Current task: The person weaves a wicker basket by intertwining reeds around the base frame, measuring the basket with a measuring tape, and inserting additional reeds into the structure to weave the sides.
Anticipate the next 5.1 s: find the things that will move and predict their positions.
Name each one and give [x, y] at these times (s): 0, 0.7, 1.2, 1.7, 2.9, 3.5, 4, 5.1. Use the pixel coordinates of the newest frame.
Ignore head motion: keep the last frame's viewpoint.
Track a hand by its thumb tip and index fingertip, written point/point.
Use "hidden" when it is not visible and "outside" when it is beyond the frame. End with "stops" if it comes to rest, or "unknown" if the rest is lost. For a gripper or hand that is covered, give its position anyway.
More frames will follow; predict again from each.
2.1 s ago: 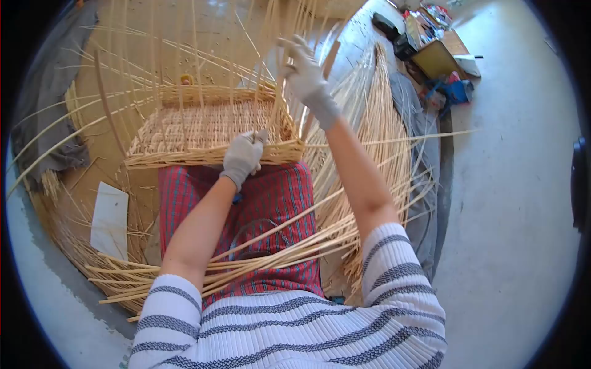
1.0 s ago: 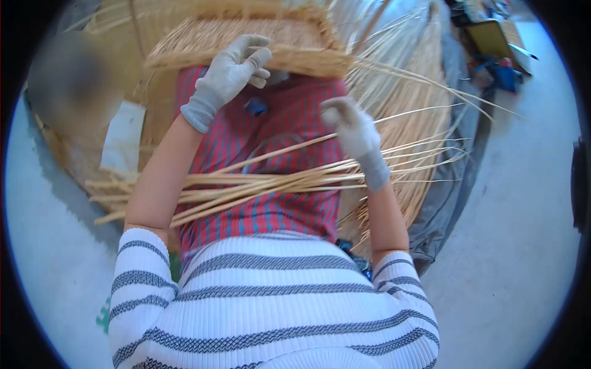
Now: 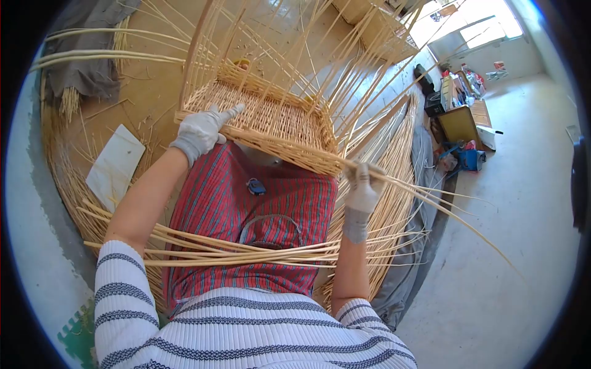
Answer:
long thin reed: [356, 166] [347, 154] [352, 158] [345, 113] [366, 144] [354, 145] [355, 170] [356, 53]
left hand: [225, 138]/[237, 113] [241, 117]/[241, 103] [250, 120]/[250, 127] [255, 134]/[250, 134] [268, 135]/[248, 133] [246, 112]/[251, 123] [258, 114]/[246, 120] [300, 130]/[290, 142]
right hand: [361, 166]/[366, 162] [332, 147]/[335, 149] [330, 151]/[331, 152] [320, 112]/[324, 113] [358, 142]/[342, 142] [340, 124]/[320, 131] [347, 156]/[345, 157] [338, 60]/[349, 50]

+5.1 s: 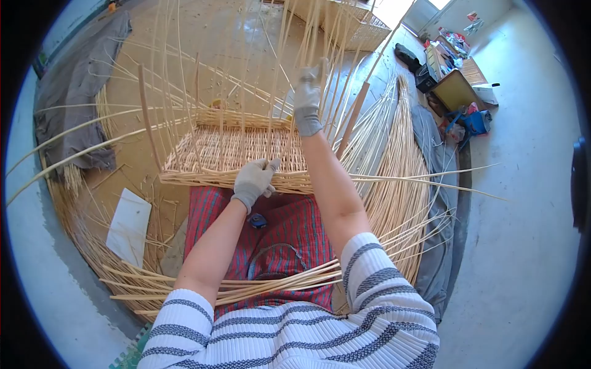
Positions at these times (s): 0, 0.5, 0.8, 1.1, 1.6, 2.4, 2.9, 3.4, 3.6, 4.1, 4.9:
rectangular wicker basket: [240, 151] [245, 155] [244, 155] [247, 153] [245, 154] [254, 151] [230, 180] [228, 181] [228, 181] [225, 163] [240, 153]
small bundle of reeds: [268, 286] [268, 286] [268, 286] [268, 286] [268, 286] [268, 286] [268, 286] [237, 285] [264, 286] stops
long thin reed: [309, 60] [375, 175] [382, 197] [394, 175] [372, 164] hidden hidden hidden hidden hidden hidden
long thin reed: hidden hidden hidden hidden hidden hidden hidden [211, 295] [231, 272] [320, 179] [316, 143]
left hand: [277, 159]/[273, 173] [281, 162]/[271, 168] [274, 156]/[265, 157] [318, 166]/[314, 161] [321, 170]/[317, 171] [161, 148]/[163, 161] [157, 198]/[156, 187] [172, 310]/[171, 301] [171, 268]/[171, 262] [190, 195]/[189, 189] [225, 177]/[221, 178]
right hand: [293, 75]/[301, 61] [369, 171]/[355, 175] [356, 193]/[340, 192] [382, 168]/[388, 165] [359, 162]/[365, 160] [345, 157]/[350, 163] [290, 226]/[292, 211] [250, 305]/[250, 298] [237, 297]/[232, 269] [307, 174]/[311, 171] [272, 153]/[278, 150]

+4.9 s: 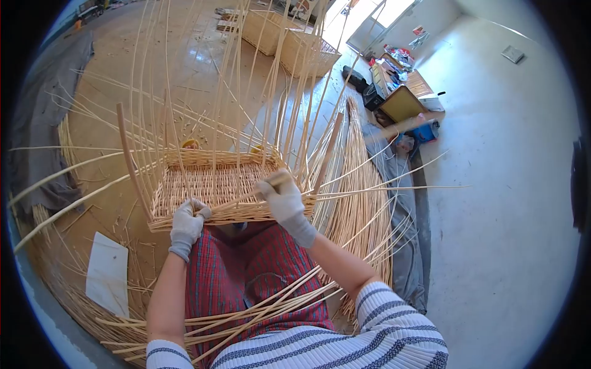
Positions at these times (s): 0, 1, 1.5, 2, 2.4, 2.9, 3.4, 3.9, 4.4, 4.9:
small bundle of reeds: [254, 315] [254, 315] [254, 315] [254, 315] [254, 315] [254, 315] [254, 315] [254, 315] [254, 315] [230, 323]
long thin reed: [295, 172] [296, 213] [307, 218] [313, 185] [262, 96] [333, 195] [339, 169] [349, 176] [350, 194] hidden
left hand: [207, 210]/[204, 212] [218, 202]/[207, 210] [240, 194]/[228, 193] [250, 203]/[242, 207] [241, 192]/[237, 208] [246, 191]/[235, 190] [283, 194]/[275, 202] [284, 191]/[274, 197] [269, 198]/[266, 189] [191, 350]/[184, 340]
right hand: [258, 184]/[264, 181] [285, 217]/[268, 224] [285, 217]/[271, 218] [286, 192]/[293, 184] [243, 110]/[255, 97] [334, 189]/[319, 192] [324, 169]/[327, 161] [349, 172]/[347, 162] [345, 196]/[342, 192] [285, 301]/[278, 289]

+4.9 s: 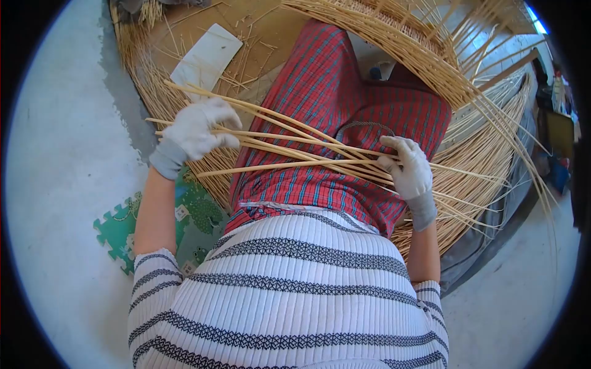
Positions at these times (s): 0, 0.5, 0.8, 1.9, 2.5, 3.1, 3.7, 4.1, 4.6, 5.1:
rectangular wicker basket: [392, 32] [392, 32] [392, 32] [381, 30] [389, 32] [389, 35] [391, 38] [387, 30] [389, 26] [386, 30]
small bundle of reeds: [300, 149] [306, 147] [326, 168] stops
long thin reed: hidden [282, 143] [330, 94] [415, 67] [450, 55] outside outside [439, 51] [461, 57] [488, 45]
left hand: [233, 136]/[234, 122] [247, 145]/[248, 133] [266, 87]/[269, 80] [286, 0]/outside [333, 1]/[330, 8] outside/[330, 8] outside/[330, 9] outside/[332, 8] outside [391, 20]/[383, 27]
right hand: [381, 160]/[385, 141] [353, 162]/[357, 154] [340, 151]/[343, 130] [424, 72]/[426, 73] [433, 44]/[436, 48] outside outside [446, 39]/[428, 38] [447, 40]/[428, 36] [463, 29]/[471, 26]

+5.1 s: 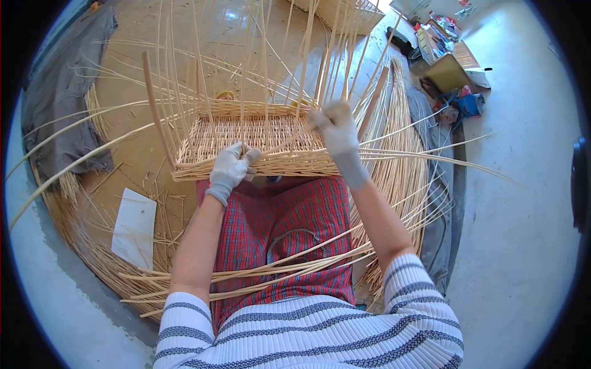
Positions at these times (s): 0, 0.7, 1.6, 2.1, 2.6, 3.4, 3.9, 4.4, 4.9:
rectangular wicker basket: [259, 138] [253, 138] [243, 143] [239, 140] [245, 142] [245, 147] [246, 141] [249, 139] [257, 151]
long thin reed: [337, 113] [364, 156] [323, 62] [398, 142] [387, 106] [385, 137] [397, 163] hidden hidden
left hand: [255, 148]/[252, 155] [264, 132]/[243, 127] [296, 144]/[289, 153] [302, 125]/[286, 124] [330, 148]/[326, 148] [343, 162]/[349, 127] [339, 163]/[353, 135] [294, 134]/[301, 133] [392, 74]/[388, 77]
right hand: [311, 117]/[316, 108] [346, 153]/[338, 156] [317, 85]/[327, 61] [362, 156]/[357, 149] [381, 116]/[390, 100] [386, 133]/[387, 128] [395, 167]/[396, 161] [346, 142]/[346, 129] [343, 136]/[354, 137]

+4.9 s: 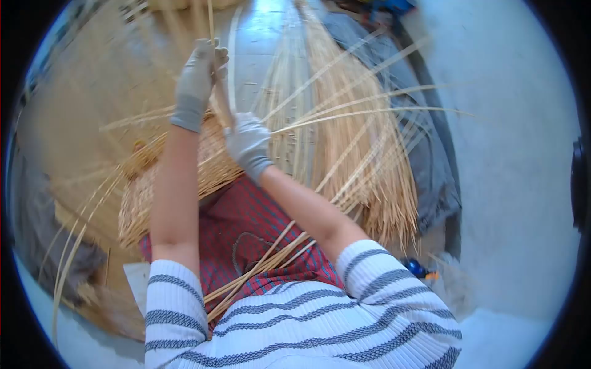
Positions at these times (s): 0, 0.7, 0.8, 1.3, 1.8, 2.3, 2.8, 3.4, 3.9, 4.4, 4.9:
rectangular wicker basket: [189, 175] [190, 174] [187, 170] [187, 170] [187, 170] [193, 171] [191, 169] [185, 170] [185, 165] [187, 160] [190, 157]
long thin reed: hidden hidden hidden [191, 226] [217, 336] [201, 341] [195, 329] [185, 177] [188, 180] [179, 164] [241, 313]
left hand: [208, 46]/[218, 47] [184, 284]/[181, 273] [173, 285]/[169, 274] [157, 301]/[154, 292] [114, 265]/[102, 260] [118, 243]/[112, 230] [105, 235]/[109, 222] [98, 234]/[120, 237] [117, 229]/[125, 229] [141, 233]/[128, 235] [142, 237]/[128, 236]
right hand: [226, 129]/[239, 122] [229, 167]/[241, 161] [230, 239]/[223, 227] [228, 221]/[224, 214] [152, 340]/[138, 324] [143, 325]/[134, 316] [149, 318]/[143, 312] [161, 197]/[168, 202] [163, 204]/[169, 204] [155, 192]/[161, 199] [156, 272]/[155, 273]

